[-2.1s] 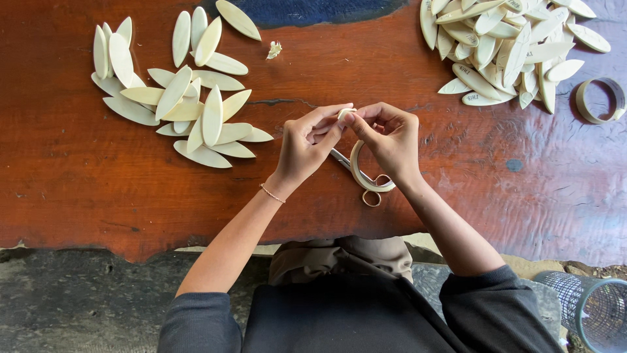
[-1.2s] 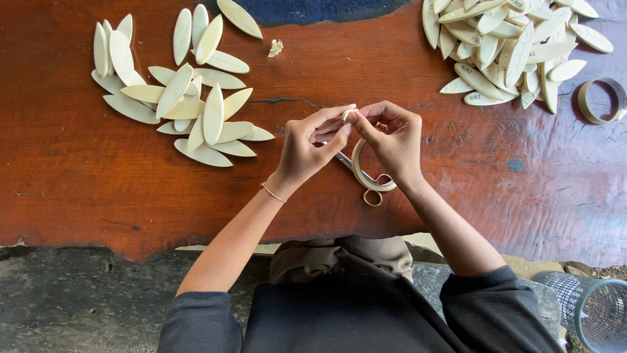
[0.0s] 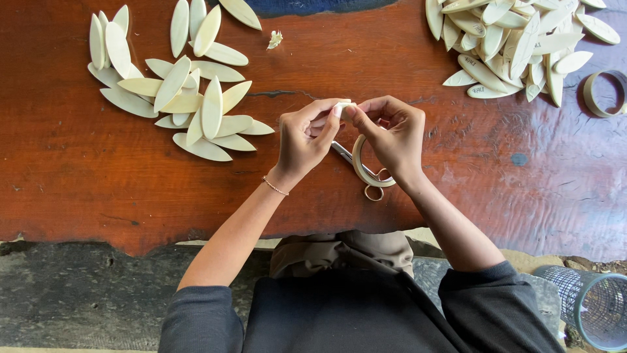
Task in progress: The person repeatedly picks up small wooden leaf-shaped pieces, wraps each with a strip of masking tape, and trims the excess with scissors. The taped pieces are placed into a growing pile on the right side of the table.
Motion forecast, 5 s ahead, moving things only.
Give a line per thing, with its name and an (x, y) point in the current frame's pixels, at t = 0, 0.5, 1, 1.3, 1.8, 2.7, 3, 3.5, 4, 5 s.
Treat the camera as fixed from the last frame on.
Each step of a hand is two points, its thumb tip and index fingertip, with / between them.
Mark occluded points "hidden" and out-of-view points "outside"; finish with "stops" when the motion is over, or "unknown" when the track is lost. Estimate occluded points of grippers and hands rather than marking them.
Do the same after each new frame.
left hand: (338, 108)/(349, 100) (333, 104)/(341, 100) (336, 106)/(343, 104) (336, 107)/(345, 103) (342, 113)/(344, 103) (331, 106)/(333, 97) (333, 106)/(335, 98) (348, 114)/(341, 97) (341, 110)/(335, 98) (337, 106)/(329, 94)

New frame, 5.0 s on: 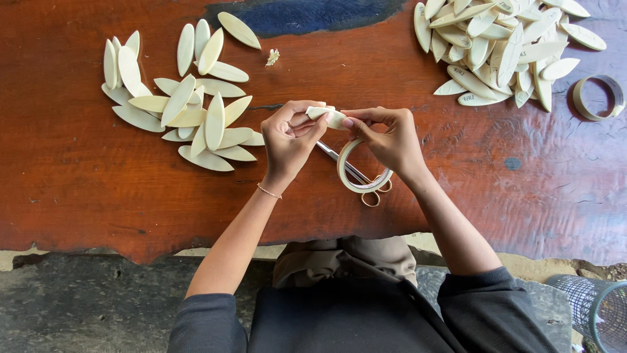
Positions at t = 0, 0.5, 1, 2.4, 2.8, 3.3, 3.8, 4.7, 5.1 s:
leaf-shaped wooden piece: (329, 117) (329, 117) (320, 118) (318, 117) (318, 118) (310, 122) (311, 112) (273, 86) (281, 91)
roll of masking tape: (365, 165) (364, 164) (356, 167) (366, 160) (364, 159) (357, 160) (351, 156) (343, 129) (360, 123)
left hand: (330, 116)/(323, 105) (329, 116)/(324, 105) (336, 115)/(333, 106) (327, 113)/(322, 107) (328, 114)/(323, 108) (334, 119)/(329, 111) (339, 116)/(335, 107) (303, 87)/(302, 81) (302, 88)/(302, 83)
right hand: (342, 121)/(341, 112) (341, 120)/(341, 113) (341, 127)/(342, 110) (346, 120)/(344, 114) (346, 120)/(346, 114) (341, 124)/(341, 119) (343, 117)/(342, 119) (362, 157)/(360, 160) (361, 137)/(381, 149)

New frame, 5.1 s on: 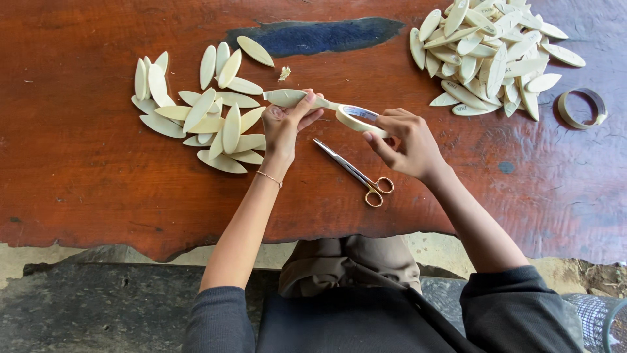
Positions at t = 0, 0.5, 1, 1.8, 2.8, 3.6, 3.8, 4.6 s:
leaf-shaped wooden piece: (294, 98) (295, 92) (288, 106) (321, 118) stops
roll of masking tape: (364, 122) (365, 109) (355, 111) (389, 119) (425, 107) stops
left hand: (313, 94)/(312, 91) (311, 82)/(322, 88) (320, 95)/(310, 95) (329, 115)/(327, 104) (323, 117)/(325, 107) (317, 117)/(322, 109) stops
right hand: (365, 134)/(383, 147) (366, 134)/(378, 142) (355, 147)/(368, 151) (387, 137)/(395, 146) (377, 201)/(375, 178) (360, 205)/(358, 208) (350, 195)/(349, 208) (346, 189)/(346, 198)

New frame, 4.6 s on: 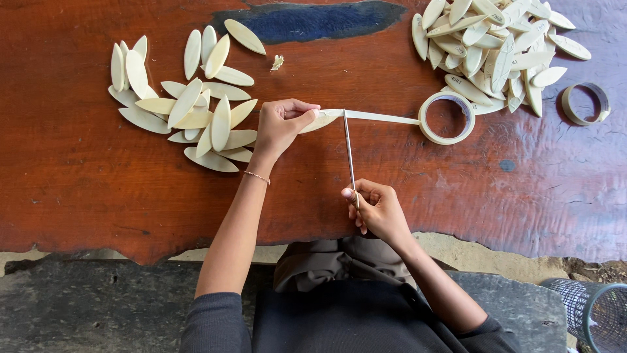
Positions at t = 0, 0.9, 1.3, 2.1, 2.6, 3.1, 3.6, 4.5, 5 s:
leaf-shaped wooden piece: (317, 120) (327, 118) (328, 120) (328, 115) (354, 113) (344, 124) (342, 126) (349, 122) (354, 119)
left hand: (314, 111)/(318, 102) (327, 114)/(332, 100) (327, 116)/(333, 100) (325, 114)/(328, 99) (338, 121)/(339, 97) (334, 127)/(350, 111) (333, 132)/(353, 111) (340, 129)/(345, 100) (336, 126)/(336, 91)
right hand: (344, 191)/(343, 200) (345, 206)/(347, 218) (381, 214)/(377, 194) (358, 123)/(359, 120) (345, 127)/(348, 125) (344, 130)/(346, 128) (343, 132)/(346, 127) (346, 132)/(347, 128) (352, 127)/(358, 112)

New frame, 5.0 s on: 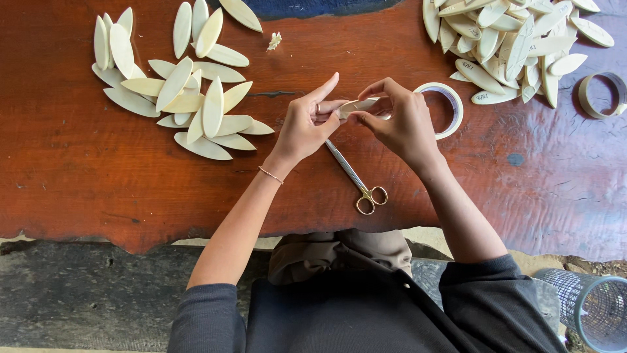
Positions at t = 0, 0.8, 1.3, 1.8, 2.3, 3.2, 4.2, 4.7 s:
leaf-shaped wooden piece: (356, 107) (353, 108) (353, 107) (354, 109) (353, 109) (353, 107) (347, 121) (350, 121)
left hand: (337, 113)/(337, 75) (341, 112)/(332, 69) (345, 109)/(319, 67) (345, 111)/(312, 62) (341, 111)/(338, 83) (344, 106)/(345, 95) (339, 120)/(344, 112) (343, 116)/(347, 107)
right hand: (353, 116)/(361, 99) (356, 114)/(356, 100) (350, 117)/(354, 103) (355, 118)/(352, 109) (355, 117)/(361, 103) (357, 118)/(356, 119) (350, 127)/(350, 126) (358, 130)/(356, 133)

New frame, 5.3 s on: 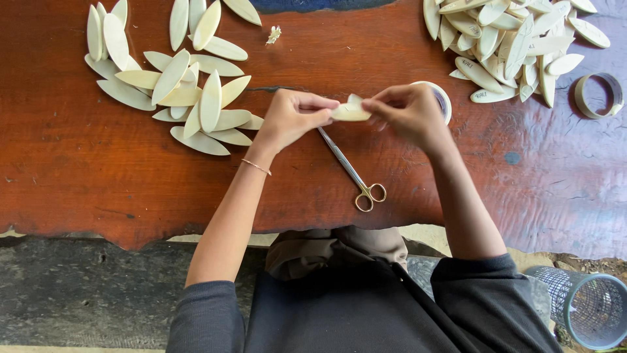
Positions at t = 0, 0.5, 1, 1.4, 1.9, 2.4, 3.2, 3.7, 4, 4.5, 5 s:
leaf-shaped wooden piece: (351, 112) (354, 96) (355, 98) (355, 98) (351, 102) (356, 96) (350, 100) (351, 100) (347, 109) (345, 98) (349, 93)
left hand: (332, 116)/(337, 101) (323, 106)/(334, 93) (333, 110)/(338, 96) (333, 108)/(336, 94) (339, 113)/(341, 91) (333, 106)/(333, 88) (333, 109)/(334, 96) (334, 110)/(335, 95) (330, 118)/(335, 100) (341, 100)/(341, 87) (340, 90)/(333, 76)
right hand: (365, 107)/(365, 110) (346, 111)/(349, 114) (343, 113)/(346, 114) (346, 111)/(349, 111) (347, 115)/(351, 115) (348, 114)/(347, 107) (349, 109)/(350, 104) (349, 110)/(350, 104) (347, 115)/(347, 100) (347, 111)/(350, 92) (346, 112)/(364, 87)

